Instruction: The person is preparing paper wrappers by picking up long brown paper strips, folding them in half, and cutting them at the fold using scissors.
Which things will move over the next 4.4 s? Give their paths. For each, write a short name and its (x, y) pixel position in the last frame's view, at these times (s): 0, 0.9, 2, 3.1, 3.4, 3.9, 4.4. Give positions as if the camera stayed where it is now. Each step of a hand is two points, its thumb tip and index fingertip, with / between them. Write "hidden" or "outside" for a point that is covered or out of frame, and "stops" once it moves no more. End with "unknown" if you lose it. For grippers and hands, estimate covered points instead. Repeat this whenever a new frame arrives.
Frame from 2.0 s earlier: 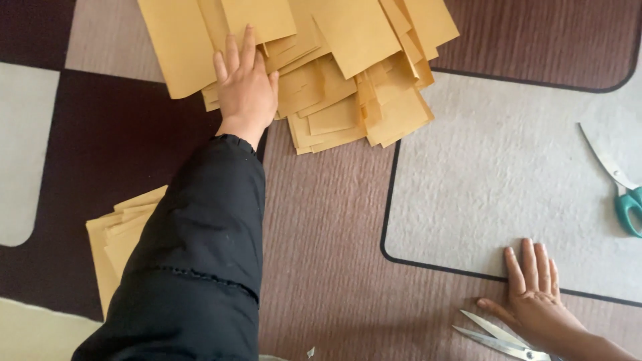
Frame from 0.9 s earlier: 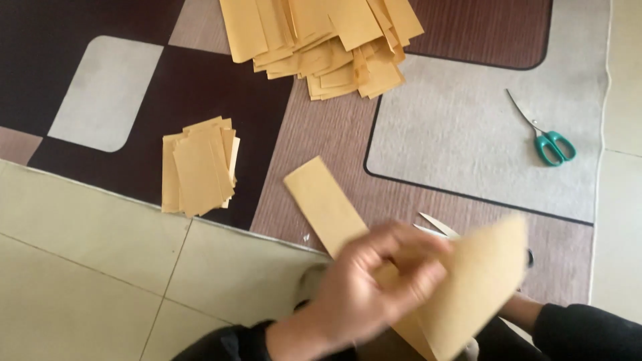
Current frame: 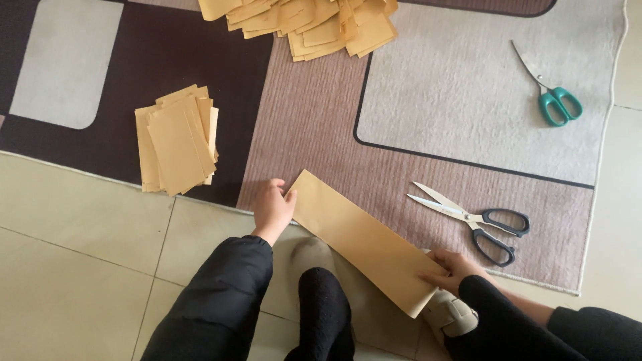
brown paper strip: (363, 243) (404, 257) (425, 239) (424, 239) (402, 242) (404, 239) (439, 202)
left hand: (292, 192)/(284, 185) (384, 216)/(392, 206) (406, 233)/(407, 220) (407, 229)/(406, 219) (419, 245)/(422, 229) (420, 244)/(425, 225) (360, 246)/(353, 232)
right hand: (420, 275)/(424, 270) (449, 202)/(444, 178) (480, 220)/(478, 208) (482, 218)/(486, 204) (446, 244)/(443, 227) (450, 227)/(452, 233) (563, 142)/(549, 151)

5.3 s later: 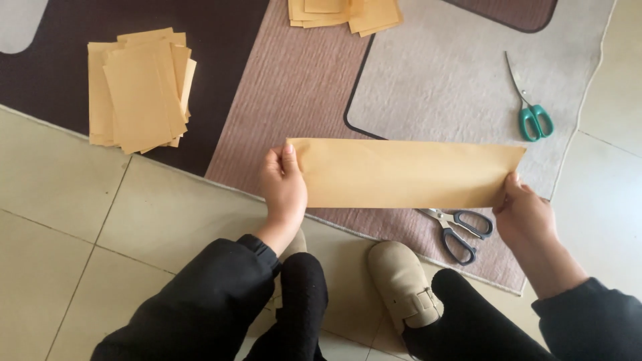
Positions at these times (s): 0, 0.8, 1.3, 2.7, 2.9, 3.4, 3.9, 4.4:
brown paper strip: (401, 173) (405, 146) (458, 183) (441, 189) (435, 172) (312, 140) (300, 147) (304, 162)
black-handled scissors: (444, 220) (444, 220) (444, 220) (444, 220) (444, 220) (437, 217) (439, 217) (449, 239)
left hand: (287, 147)/(295, 157) (331, 131)/(343, 126) (454, 205)/(456, 205) (390, 165)/(386, 108) (384, 158)/(388, 146) (274, 112)/(292, 109) (258, 108)/(274, 101) (269, 113)/(285, 114)
right hand: (512, 176)/(506, 181) (489, 160)/(492, 145) (465, 196)/(461, 193) (522, 204)/(519, 202) (524, 178)/(486, 184) (444, 236)/(449, 211) (446, 238)/(447, 212) (504, 283)/(453, 228)

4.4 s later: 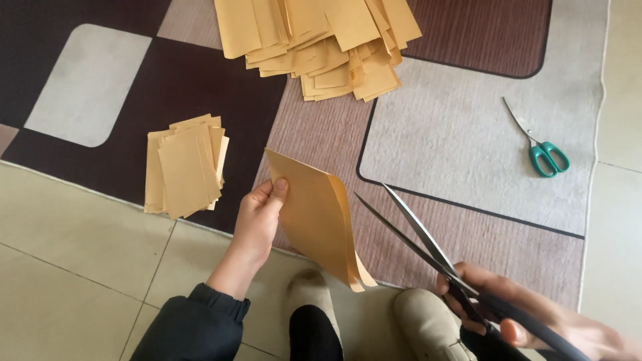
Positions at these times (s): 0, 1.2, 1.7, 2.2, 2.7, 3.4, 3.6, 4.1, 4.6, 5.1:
brown paper strip: (316, 219) (367, 256) (369, 257) (358, 254) (353, 253) (356, 257) (357, 258) (286, 173) (289, 174) (310, 157)
black-handled scissors: (459, 285) (475, 285) (489, 280) (474, 282) (461, 281) (440, 273) (434, 269) (490, 241) (497, 251) (567, 243)
left hand: (282, 179)/(298, 178) (340, 216)/(334, 214) (343, 216)/(338, 202) (334, 213)/(335, 216) (334, 210)/(334, 213) (345, 218)/(346, 216) (344, 215)/(343, 218) (226, 151)/(227, 146) (223, 164)/(228, 164) (272, 169)/(277, 166)
right hand: (510, 329)/(460, 274) (528, 339)/(430, 320) (552, 345)/(435, 325) (523, 345)/(434, 322) (491, 342)/(431, 332) (467, 336)/(426, 329) (461, 332)/(425, 324) (469, 251)/(482, 245) (480, 271)/(504, 245) (438, 261)/(438, 235)

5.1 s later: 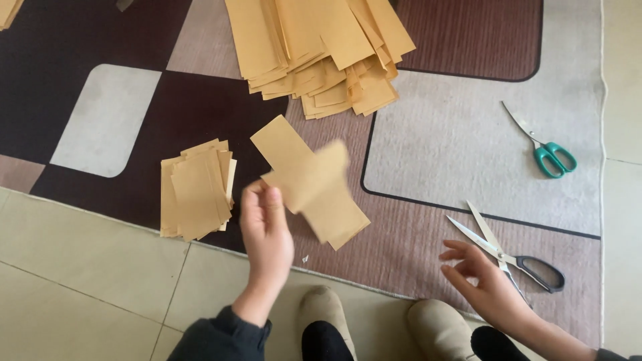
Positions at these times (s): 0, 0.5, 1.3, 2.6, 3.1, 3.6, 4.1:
brown paper strip: (309, 178) (475, 286) (429, 298) (425, 269) (424, 238) (401, 233) (410, 284)
left hand: (273, 192)/(279, 188) (382, 255)/(385, 253) (396, 240)/(392, 233) (408, 248)/(393, 225) (365, 242)/(363, 242) (324, 208)/(331, 213) (409, 257)/(399, 256)
right hand: (446, 272)/(445, 245) (469, 256)/(424, 268) (445, 242)/(416, 261) (447, 252)/(444, 247) (501, 214)/(495, 218) (480, 224)/(475, 231) (436, 264)/(432, 239)

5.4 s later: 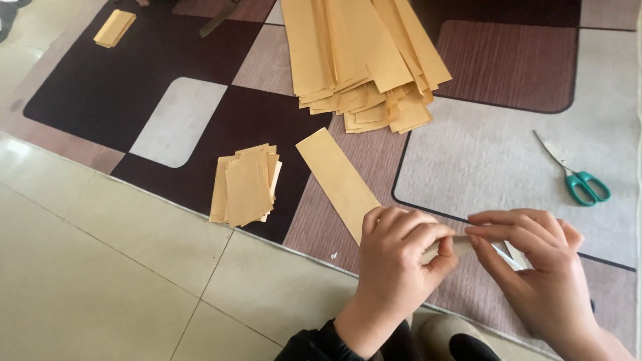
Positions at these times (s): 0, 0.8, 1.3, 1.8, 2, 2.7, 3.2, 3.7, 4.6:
brown paper strip: (456, 244) (475, 245) (475, 262) (493, 288) (493, 315) (408, 242) (477, 232) (456, 225) (469, 245)
black-handled scissors: (522, 266) (522, 266) (522, 266) (522, 266) (522, 268) (525, 276) (517, 280) (538, 346) (544, 330)
left hand: (449, 233)/(452, 234) (446, 226)/(432, 205) (430, 236)/(428, 218) (431, 249)/(428, 288) (431, 245)/(443, 264) (383, 205)/(395, 199) (457, 235)/(480, 202) (441, 228)/(462, 191) (452, 246)/(473, 208)
right hand: (473, 242)/(470, 242) (506, 235)/(505, 234) (525, 241)/(518, 239) (521, 267)/(510, 261) (515, 265)/(505, 262) (535, 304)/(552, 286) (529, 322)/(547, 292) outside (582, 353)/outside

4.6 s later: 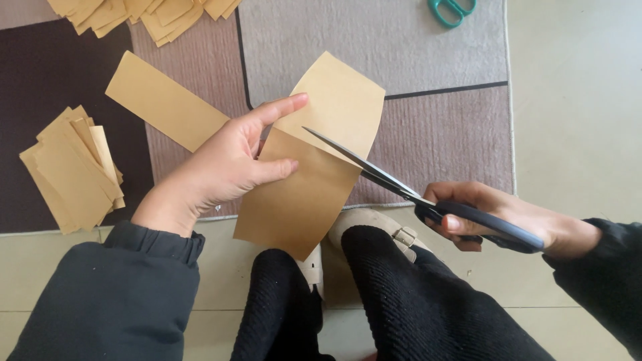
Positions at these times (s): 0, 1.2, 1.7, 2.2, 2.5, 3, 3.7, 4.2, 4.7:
brown paper strip: (316, 152) (310, 148) (313, 153) (320, 154) (320, 154) (323, 156) (321, 161) (304, 158) (313, 166)
black-handled scissors: (421, 203) (413, 198) (411, 201) (402, 198) (399, 197) (394, 197) (391, 196) (408, 206) (395, 198)
left hand: (294, 165)/(307, 101) (294, 165)/(308, 98) (291, 167)/(309, 101) (298, 172)/(316, 102) (298, 172)/(317, 104) (302, 175)/(322, 108) (302, 177)/(320, 109) (296, 178)/(308, 107) (305, 182)/(318, 110)
right hand: (446, 226)/(440, 233) (434, 225)/(437, 227) (431, 228)/(439, 230) (422, 225)/(428, 227) (421, 227)/(427, 227) (413, 225)/(422, 226) (410, 226)/(424, 226) (426, 232)/(441, 231) (409, 226)/(422, 225)

